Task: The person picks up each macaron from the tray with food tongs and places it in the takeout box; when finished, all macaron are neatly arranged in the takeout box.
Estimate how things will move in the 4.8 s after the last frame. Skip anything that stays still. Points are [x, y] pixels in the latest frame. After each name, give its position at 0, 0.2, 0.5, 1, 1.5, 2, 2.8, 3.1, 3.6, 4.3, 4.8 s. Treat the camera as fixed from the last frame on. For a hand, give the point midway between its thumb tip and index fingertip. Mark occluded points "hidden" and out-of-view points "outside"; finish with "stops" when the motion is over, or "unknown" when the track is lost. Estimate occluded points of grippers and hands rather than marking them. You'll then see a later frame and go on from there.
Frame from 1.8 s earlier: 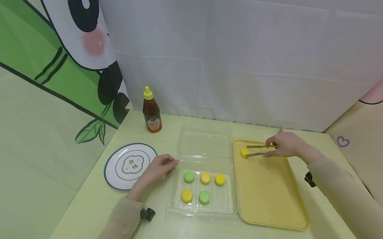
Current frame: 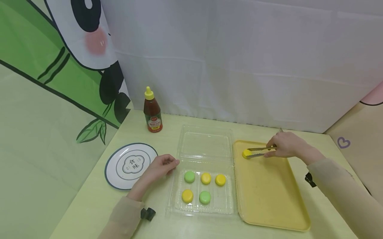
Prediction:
metal food tongs: [270, 151] [271, 150] [273, 149] [275, 145] [268, 145] [259, 149] [255, 161] [253, 171] [250, 180] [247, 187] [246, 189]
yellow macaron: [247, 153] [248, 153] [249, 152] [250, 148] [243, 149] [233, 154] [227, 167] [225, 177] [223, 187] [221, 196] [221, 199]
right hand: [261, 154] [262, 153] [263, 152] [264, 149] [260, 152] [253, 155] [248, 168] [245, 175] [244, 185] [242, 192] [240, 194]

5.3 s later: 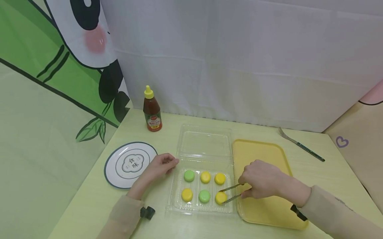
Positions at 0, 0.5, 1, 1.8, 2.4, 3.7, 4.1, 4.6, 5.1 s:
metal food tongs: [246, 188] [246, 188] [246, 187] [248, 184] [252, 175] [294, 154] [303, 158] [310, 168] [308, 175]
right hand: [240, 193] [239, 193] [237, 192] [239, 187] [243, 177] [281, 156] [291, 160] [298, 168] [297, 174]

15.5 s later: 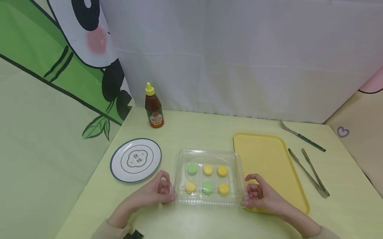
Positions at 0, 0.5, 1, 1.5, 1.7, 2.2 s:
left hand: [168, 190] [169, 201] stops
right hand: [239, 191] [240, 204] stops

